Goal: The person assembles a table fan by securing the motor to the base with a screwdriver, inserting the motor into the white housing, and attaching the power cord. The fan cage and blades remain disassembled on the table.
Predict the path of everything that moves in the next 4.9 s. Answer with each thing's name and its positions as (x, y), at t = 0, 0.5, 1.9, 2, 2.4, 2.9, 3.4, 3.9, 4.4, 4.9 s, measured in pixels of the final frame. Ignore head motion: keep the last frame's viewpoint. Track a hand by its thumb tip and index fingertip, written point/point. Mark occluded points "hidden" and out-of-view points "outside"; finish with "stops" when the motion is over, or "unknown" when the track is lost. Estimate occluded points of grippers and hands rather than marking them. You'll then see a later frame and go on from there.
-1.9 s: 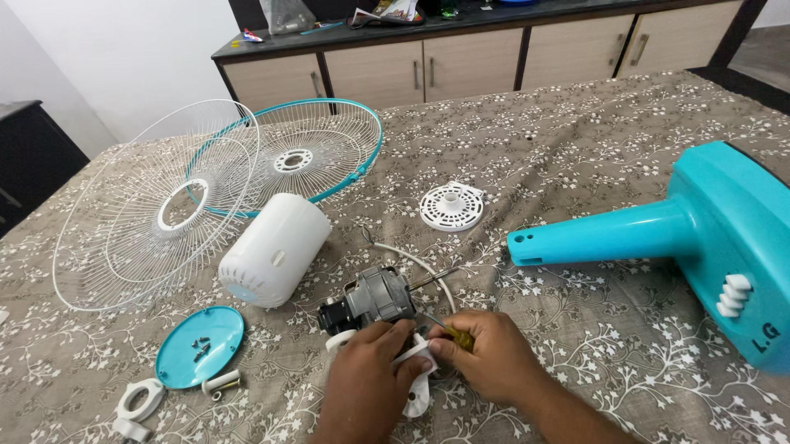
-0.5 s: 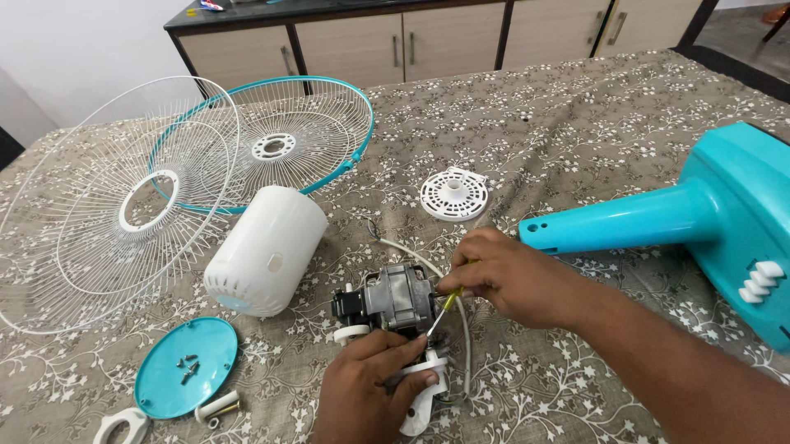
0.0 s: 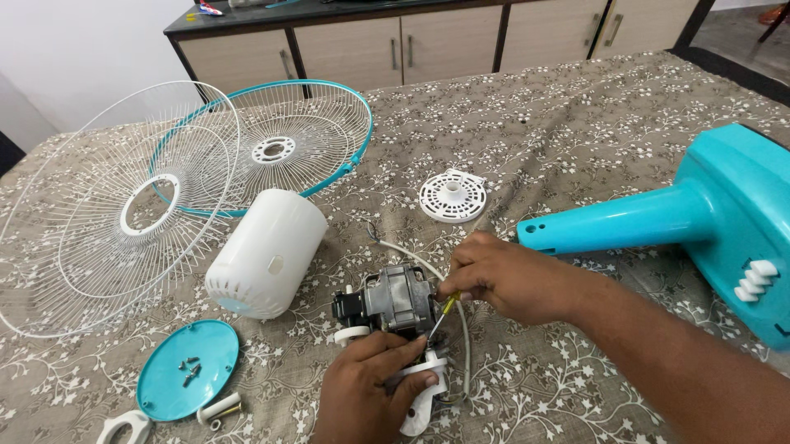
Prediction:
yellow-handled screwdriver: (449, 305) (443, 309) (456, 308) (455, 308) (451, 307) (448, 307) (454, 299) (454, 297) (450, 290) (451, 282)
right hand: (471, 291)/(443, 293) (447, 308)/(439, 297) (462, 304)/(453, 294) (460, 304)/(451, 293) (457, 304)/(450, 293) (450, 307)/(449, 293) (457, 311)/(448, 291) (464, 306)/(460, 289) (448, 286)/(449, 268) (450, 248)/(452, 238)

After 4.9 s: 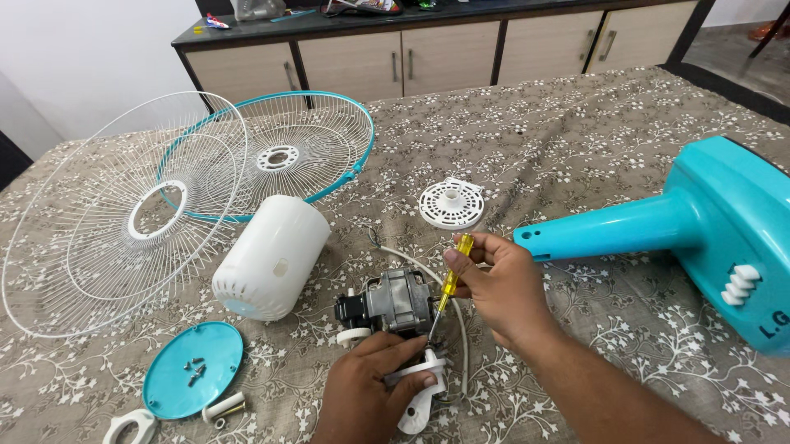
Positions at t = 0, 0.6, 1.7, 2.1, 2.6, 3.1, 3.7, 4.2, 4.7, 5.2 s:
left hand: (432, 384)/(425, 337) (433, 385)/(424, 341) (434, 386)/(422, 347) (435, 386)/(423, 344) (436, 386)/(421, 350) (436, 386)/(422, 350) (433, 385)/(422, 345) (434, 387)/(423, 346) (437, 385)/(423, 344) (433, 389)/(421, 352)
right hand: (449, 252)/(452, 243) (443, 256)/(462, 243) (438, 267)/(442, 237) (437, 271)/(442, 240) (433, 272)/(442, 242) (438, 262)/(439, 236) (440, 267)/(442, 238) (432, 267)/(438, 236) (431, 270)/(436, 230) (428, 280)/(443, 240)

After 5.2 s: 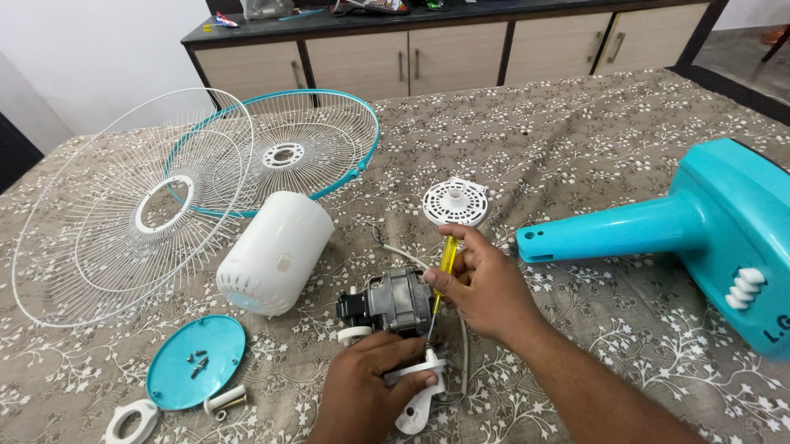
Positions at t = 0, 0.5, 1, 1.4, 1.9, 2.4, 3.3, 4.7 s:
yellow-handled screwdriver: (442, 280) (439, 281) (441, 284) (442, 283) (461, 278) (453, 282) (442, 284) (432, 282)
right hand: (430, 275)/(446, 237) (428, 270)/(438, 235) (438, 264)/(444, 234) (441, 256)/(441, 232) (463, 249)/(470, 234) (451, 253)/(458, 238) (431, 250)/(436, 238) (424, 258)/(428, 229)

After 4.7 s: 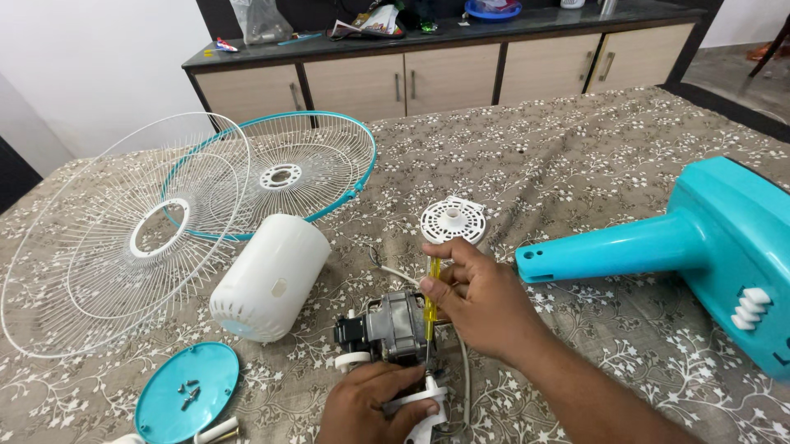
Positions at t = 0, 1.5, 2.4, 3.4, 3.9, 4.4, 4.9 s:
right hand: (422, 284)/(426, 253) (439, 278)/(440, 266) (439, 275)/(444, 262) (437, 279)/(443, 266) (428, 274)/(429, 264) (444, 277)/(445, 260) (437, 304)/(441, 261)

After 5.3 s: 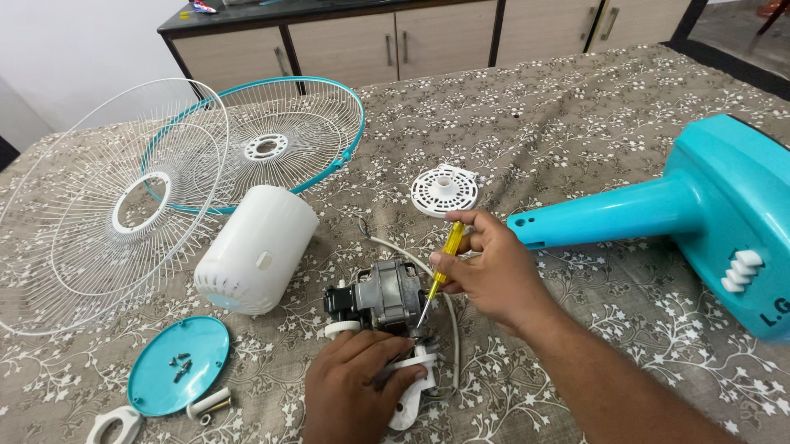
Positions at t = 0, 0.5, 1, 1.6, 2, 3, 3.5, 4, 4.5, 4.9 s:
yellow-handled screwdriver: (442, 271) (435, 277) (434, 278) (433, 278) (427, 279) (435, 280) (436, 279) (431, 277) (428, 278) (427, 301)
right hand: (437, 257)/(448, 223) (423, 261)/(432, 226) (419, 261)/(432, 227) (425, 254)/(423, 232) (426, 247)/(422, 224) (434, 242)/(432, 231) (434, 242)/(434, 231) (428, 244)/(431, 232) (417, 244)/(419, 232) (414, 266)/(432, 266)

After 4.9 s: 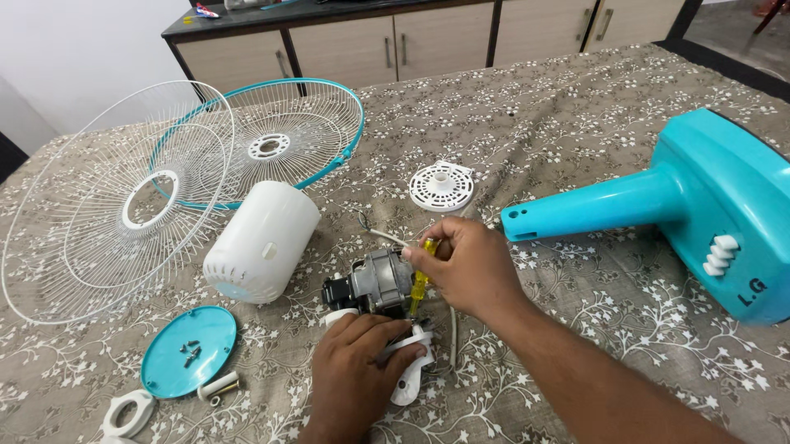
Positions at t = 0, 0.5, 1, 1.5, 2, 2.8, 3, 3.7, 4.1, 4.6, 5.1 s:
yellow-handled screwdriver: (420, 285) (473, 289) hidden hidden hidden hidden hidden hidden hidden hidden hidden
metal fan motor with white bracket: (383, 282) (381, 285) (378, 279) (373, 284) (399, 284) stops
left hand: (422, 352)/(405, 329) (380, 346)/(375, 323) (364, 338)/(329, 321) (353, 351)/(312, 303) (385, 376)/(364, 340) (383, 390)/(384, 369) (379, 395)/(375, 381) (349, 356)/(350, 344) (351, 365)/(358, 350) (352, 368)/(363, 346) (354, 368)/(362, 353)
right hand: (407, 253)/(424, 253) (490, 256)/(478, 250) (424, 328)/(429, 306) (408, 391)/(393, 322) (455, 333)/(436, 311) (414, 372)/(416, 352) (411, 371)/(404, 352) (409, 358)/(396, 346) (415, 351)/(400, 340) (405, 348)/(409, 336) (408, 350)/(408, 338)

